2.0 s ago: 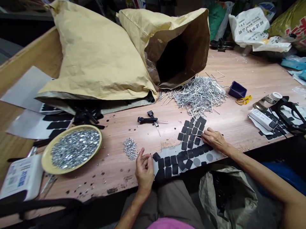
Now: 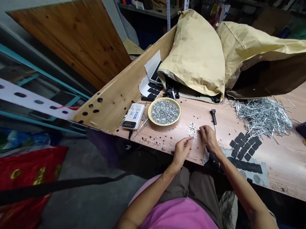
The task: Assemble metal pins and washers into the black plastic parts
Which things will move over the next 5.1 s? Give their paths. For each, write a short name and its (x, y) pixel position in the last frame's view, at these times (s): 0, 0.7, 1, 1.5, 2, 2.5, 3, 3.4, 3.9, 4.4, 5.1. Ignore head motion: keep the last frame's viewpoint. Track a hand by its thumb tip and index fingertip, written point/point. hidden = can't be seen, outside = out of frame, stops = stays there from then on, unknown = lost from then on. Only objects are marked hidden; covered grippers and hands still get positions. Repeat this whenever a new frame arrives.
black plastic part with metal pin: (213, 159) hidden hidden hidden hidden hidden (230, 180) (254, 170) (275, 161) stops
small metal washer: hidden (217, 151) (224, 160) hidden hidden hidden hidden hidden hidden hidden hidden
left hand: (194, 140)/(194, 137) (218, 157)/(217, 153) (224, 166)/(223, 163) (222, 166)/(226, 163) (225, 170)/(231, 166) (228, 171)/(232, 168) (239, 164)/(232, 160) (230, 159)/(224, 149) (197, 153)/(194, 146) stops
right hand: (199, 128)/(198, 131) (219, 154)/(215, 152) (228, 165)/(223, 163) (233, 166)/(227, 164) (233, 163)/(227, 166) (236, 164)/(231, 167) (234, 167)/(222, 159) (254, 151)/(249, 151) (253, 145)/(250, 146) (253, 131)/(246, 130) (252, 148)/(247, 150)

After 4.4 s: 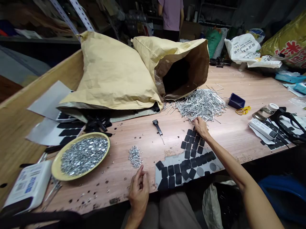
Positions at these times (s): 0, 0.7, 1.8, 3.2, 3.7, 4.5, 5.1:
black plastic part with metal pin: (219, 137) (220, 137) (219, 151) hidden hidden hidden hidden
black plastic part with metal pin: (158, 127) (158, 127) (158, 127) (145, 134) hidden hidden hidden
small metal washer: hidden hidden hidden hidden hidden (138, 164) (143, 170)
left hand: (146, 175)/(143, 167) (144, 175)/(141, 167) (145, 174)/(142, 166) (142, 167)/(147, 155) (127, 170)/(135, 165) (134, 175)/(144, 163) (137, 180)/(150, 166)
right hand: (196, 119)/(191, 121) (202, 135)/(200, 138) (198, 146)/(198, 148) (155, 143)/(158, 146) (142, 146)/(141, 147) (138, 165)/(143, 161) (142, 172)/(142, 169)

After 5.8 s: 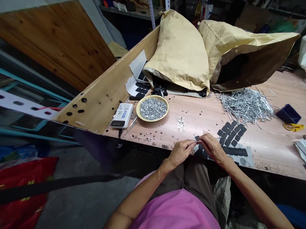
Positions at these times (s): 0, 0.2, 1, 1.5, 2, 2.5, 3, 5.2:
left hand: (195, 144)/(200, 145) (197, 145)/(201, 147) (199, 142)/(201, 145) (199, 144)/(202, 147) (201, 142)/(203, 143) (201, 142)/(205, 140) (206, 142)/(208, 140) unknown
right hand: (199, 142)/(196, 142) (199, 140)/(200, 146) (201, 141)/(199, 141) (201, 143)/(199, 144) (203, 141)/(197, 139) (204, 138)/(197, 136) (208, 139)/(199, 137) (227, 167)/(224, 162)

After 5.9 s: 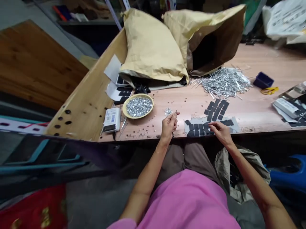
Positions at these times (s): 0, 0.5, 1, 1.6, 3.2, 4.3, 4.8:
left hand: (177, 114)/(179, 114) (176, 121)/(179, 123) (184, 125)/(182, 127) (159, 123)/(163, 120) (189, 124)/(191, 121) (193, 128)/(198, 127) (192, 130)/(196, 128)
right hand: (208, 126)/(206, 127) (177, 155)/(177, 162) (186, 151)/(185, 159) (182, 104)/(179, 104) (191, 122)/(192, 120) (196, 125)/(192, 127) (194, 126)/(195, 128)

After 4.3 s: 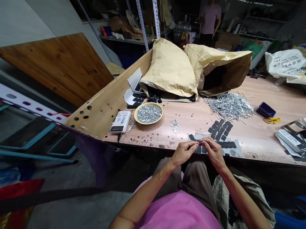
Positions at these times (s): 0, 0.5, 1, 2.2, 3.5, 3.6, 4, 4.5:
black plastic part with metal pin: hidden hidden hidden (248, 135) (244, 141) (244, 142) hidden hidden
left hand: (199, 144)/(203, 144) (197, 146)/(200, 145) (198, 147)/(200, 147) (190, 137)/(189, 132) (188, 138)/(187, 131) (188, 138)/(187, 132) (187, 139)/(185, 131) (189, 138)/(188, 132)
right hand: (202, 142)/(197, 143) (200, 142)/(199, 145) (201, 141)/(205, 150) (232, 130)/(229, 132) (225, 135)/(225, 139) (225, 136)/(226, 139) (232, 135)/(231, 137) (255, 158)/(253, 156)

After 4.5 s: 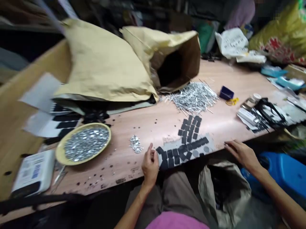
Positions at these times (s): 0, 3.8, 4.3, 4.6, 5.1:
long black plastic part: hidden (150, 124) (158, 128) (155, 131) (156, 122)
right hand: (224, 146)/(222, 144) (153, 126)/(153, 125) (165, 129)/(165, 127) (157, 136)/(159, 132) (158, 119)/(160, 115)

